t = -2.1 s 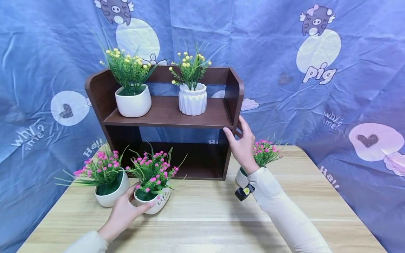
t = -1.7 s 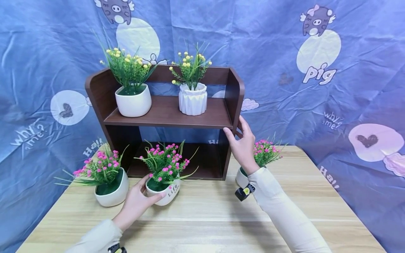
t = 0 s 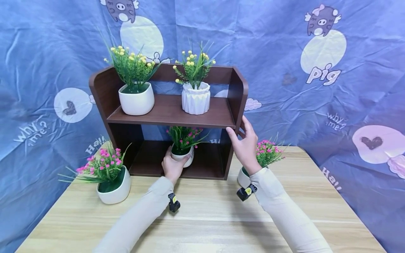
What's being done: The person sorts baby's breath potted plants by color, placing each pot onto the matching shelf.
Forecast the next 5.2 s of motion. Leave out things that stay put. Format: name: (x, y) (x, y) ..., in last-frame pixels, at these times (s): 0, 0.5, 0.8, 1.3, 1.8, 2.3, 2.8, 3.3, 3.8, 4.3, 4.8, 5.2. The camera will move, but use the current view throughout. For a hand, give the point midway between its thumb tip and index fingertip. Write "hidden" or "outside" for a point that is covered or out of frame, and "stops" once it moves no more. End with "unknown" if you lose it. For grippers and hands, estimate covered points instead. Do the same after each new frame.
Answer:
left hand: (183, 151) (185, 152) (185, 154) (185, 154) (185, 154) (183, 155) (181, 157) (175, 161) (166, 169) (152, 176) (132, 184) (120, 190)

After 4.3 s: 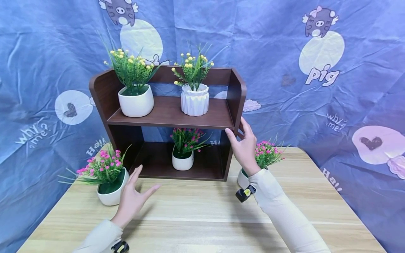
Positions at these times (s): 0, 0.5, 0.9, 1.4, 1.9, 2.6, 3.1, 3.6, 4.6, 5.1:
white pot with pink flowers: (109, 181) (109, 181) (109, 181) (109, 181) (110, 181) (110, 180) (109, 180) (115, 183) (144, 171) (148, 160)
left hand: (151, 177) (132, 185) (120, 191) (108, 194) (107, 189) (111, 190) (110, 189) (116, 193) (143, 179) (148, 166)

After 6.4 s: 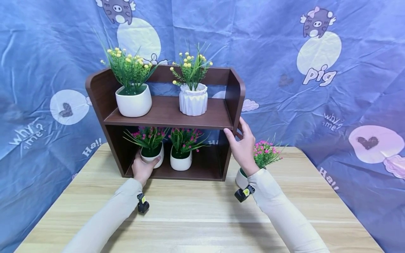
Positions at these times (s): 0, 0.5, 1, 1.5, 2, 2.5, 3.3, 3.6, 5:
left hand: (152, 154) (151, 154) (151, 154) (149, 156) (144, 161) (135, 161) (103, 123) (103, 115) (112, 111)

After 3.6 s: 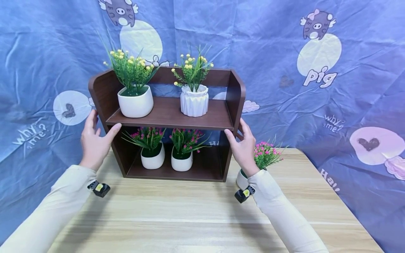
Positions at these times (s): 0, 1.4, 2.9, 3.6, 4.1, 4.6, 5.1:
left hand: (106, 116) (114, 112) stops

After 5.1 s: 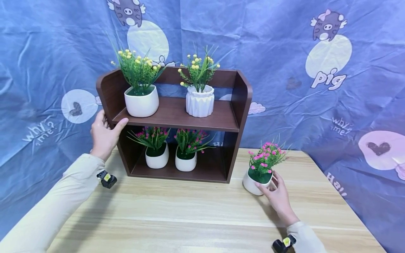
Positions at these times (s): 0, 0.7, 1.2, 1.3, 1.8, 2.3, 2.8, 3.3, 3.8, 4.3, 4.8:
white pot with pink flowers: (261, 172) (263, 172) (264, 173) (264, 173) (264, 174) (264, 173) (263, 173) (264, 173) (263, 174) (259, 180) (254, 185)
right hand: (272, 178) (277, 177) (281, 180) (281, 180) (280, 182) (277, 187) (273, 183) (273, 183) (273, 183) (270, 189) (263, 196)

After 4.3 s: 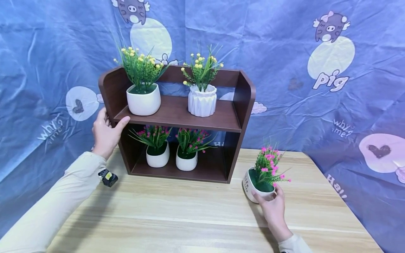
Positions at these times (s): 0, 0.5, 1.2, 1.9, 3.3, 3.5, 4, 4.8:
white pot with pink flowers: (261, 180) (256, 185) (237, 188) (221, 179) (213, 163) stops
right hand: (271, 190) (264, 196) (245, 199) (229, 190) (219, 172) (219, 171) (220, 173) (212, 182)

